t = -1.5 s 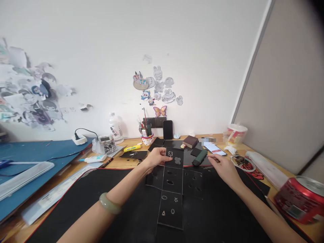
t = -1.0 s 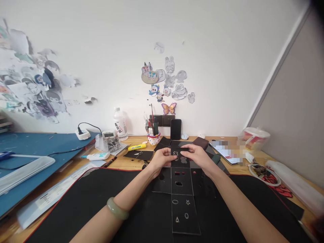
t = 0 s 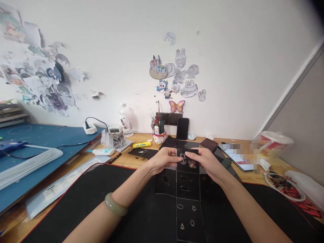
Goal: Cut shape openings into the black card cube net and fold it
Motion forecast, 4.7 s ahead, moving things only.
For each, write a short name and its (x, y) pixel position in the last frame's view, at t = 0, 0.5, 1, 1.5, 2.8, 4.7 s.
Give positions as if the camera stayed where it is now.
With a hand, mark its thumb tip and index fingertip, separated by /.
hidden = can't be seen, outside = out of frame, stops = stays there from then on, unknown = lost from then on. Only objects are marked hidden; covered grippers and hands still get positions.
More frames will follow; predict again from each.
black card cube net: (188, 187) (187, 186) (189, 191) (191, 187) (195, 182) (206, 151)
left hand: (185, 160)/(184, 158) (185, 154)/(186, 156) (187, 158)/(189, 158) (189, 158)/(189, 157) (192, 152)/(186, 154) (183, 172)/(196, 187)
right hand: (186, 152)/(185, 157) (185, 156)/(184, 157) (187, 159)/(188, 162) (190, 154)/(189, 156) (196, 149)/(193, 145) (211, 160)/(207, 168)

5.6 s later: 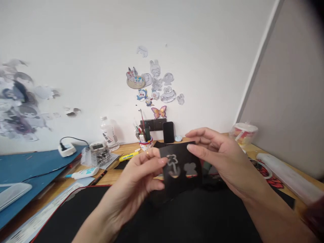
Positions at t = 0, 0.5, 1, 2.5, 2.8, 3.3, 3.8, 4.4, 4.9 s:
black card cube net: (182, 170) (168, 194) outside (190, 233) stops
beige pen-style craft knife: hidden outside hidden (189, 187) (188, 190) (186, 186) (182, 180) (186, 183) (185, 185)
left hand: (164, 159)/(163, 158) (162, 156)/(175, 152) (178, 198)/(173, 188) (169, 197)/(174, 197) stops
right hand: (191, 142)/(188, 136) (293, 170)/(288, 173) (301, 228)/(301, 228) (176, 193)/(183, 194) (176, 193)/(184, 195) (175, 189)/(184, 192) (180, 177)/(188, 189) (175, 194)/(181, 191) (174, 190)/(181, 194)

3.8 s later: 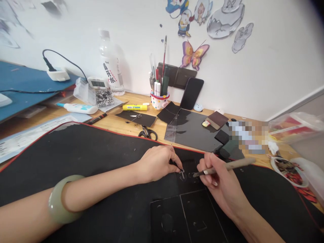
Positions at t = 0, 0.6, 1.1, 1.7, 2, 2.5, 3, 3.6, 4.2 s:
black card cube net: (197, 213) (197, 214) (197, 214) (196, 214) (195, 215) (195, 212) (195, 215) (196, 220) (196, 220)
beige pen-style craft knife: (225, 167) (222, 170) (217, 169) (213, 167) (212, 169) (213, 166) (211, 168) (214, 172) (214, 171)
right hand: (206, 155)/(212, 172) (189, 169)/(198, 169) (187, 163)/(195, 171) (184, 161)/(190, 174) (184, 160)/(194, 174) (185, 160)/(197, 174) (185, 160)/(196, 173) (186, 163)/(196, 175) (186, 163)/(196, 175)

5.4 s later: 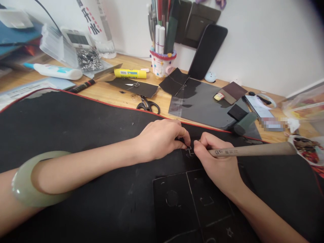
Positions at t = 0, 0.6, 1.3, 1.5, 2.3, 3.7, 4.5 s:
black card cube net: (205, 197) (205, 196) (204, 196) (204, 197) (204, 194) (205, 193) (215, 169)
beige pen-style craft knife: (244, 151) (243, 148) (243, 152) (243, 150) (248, 140) (222, 121) (222, 121)
left hand: (184, 145)/(188, 145) (185, 145)/(189, 144) (184, 144)/(189, 145) (184, 144)/(189, 145) (193, 155)/(193, 149) unknown
right hand: (196, 143)/(209, 156) (197, 138)/(205, 153) (196, 141)/(209, 155) (197, 142)/(209, 155) (210, 128)/(215, 145) (253, 120)/(261, 101) (238, 126)/(222, 119)

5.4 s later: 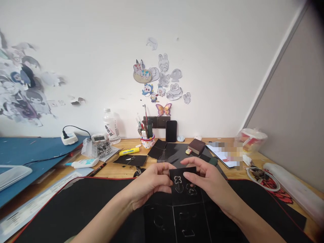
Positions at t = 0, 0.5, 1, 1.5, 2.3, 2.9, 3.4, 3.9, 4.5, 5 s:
black card cube net: (188, 213) (191, 220) (190, 210) (188, 214) (184, 221) (187, 204) (188, 210) (189, 226) (188, 228) (187, 209)
left hand: (175, 184)/(179, 175) (179, 188)/(181, 173) (179, 174)/(174, 166) (180, 175)/(175, 165) (182, 179)/(178, 168) (177, 171)/(177, 164) (184, 182)/(180, 180) (187, 192)/(187, 191) (185, 193)/(187, 189) (179, 172)/(175, 172)
right hand: (185, 172)/(181, 165) (188, 173)/(182, 164) (187, 175)/(185, 170) (185, 178)/(183, 171) (189, 180)/(183, 175) (191, 167)/(189, 152) (187, 176)/(181, 171) (187, 181)/(187, 195) (186, 185)/(188, 197) (197, 172)/(200, 165)

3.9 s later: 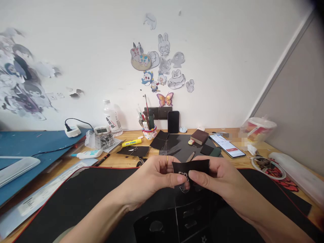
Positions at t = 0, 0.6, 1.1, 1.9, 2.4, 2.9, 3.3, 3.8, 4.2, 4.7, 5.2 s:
black card cube net: (191, 213) (189, 214) (188, 197) (183, 195) (182, 196) (180, 200) (179, 199) (180, 203) (180, 205) (187, 199) (187, 189)
left hand: (189, 181)/(190, 180) (187, 181)/(190, 178) (182, 161)/(178, 161) (187, 167)/(180, 165) (187, 168)/(183, 167) (185, 165)/(182, 168) (185, 160)/(185, 161) (190, 174)/(191, 176) (192, 180)/(190, 178) (195, 183)/(190, 186) (182, 166)/(182, 158)
right hand: (189, 170)/(190, 183) (189, 174)/(190, 185) (201, 161)/(204, 154) (191, 169)/(193, 172) (190, 170)/(190, 173) (191, 172)/(191, 172) (190, 168)/(190, 170) (191, 166)/(192, 172) (191, 170)/(192, 177) (217, 155)/(215, 155) (225, 136)/(221, 126)

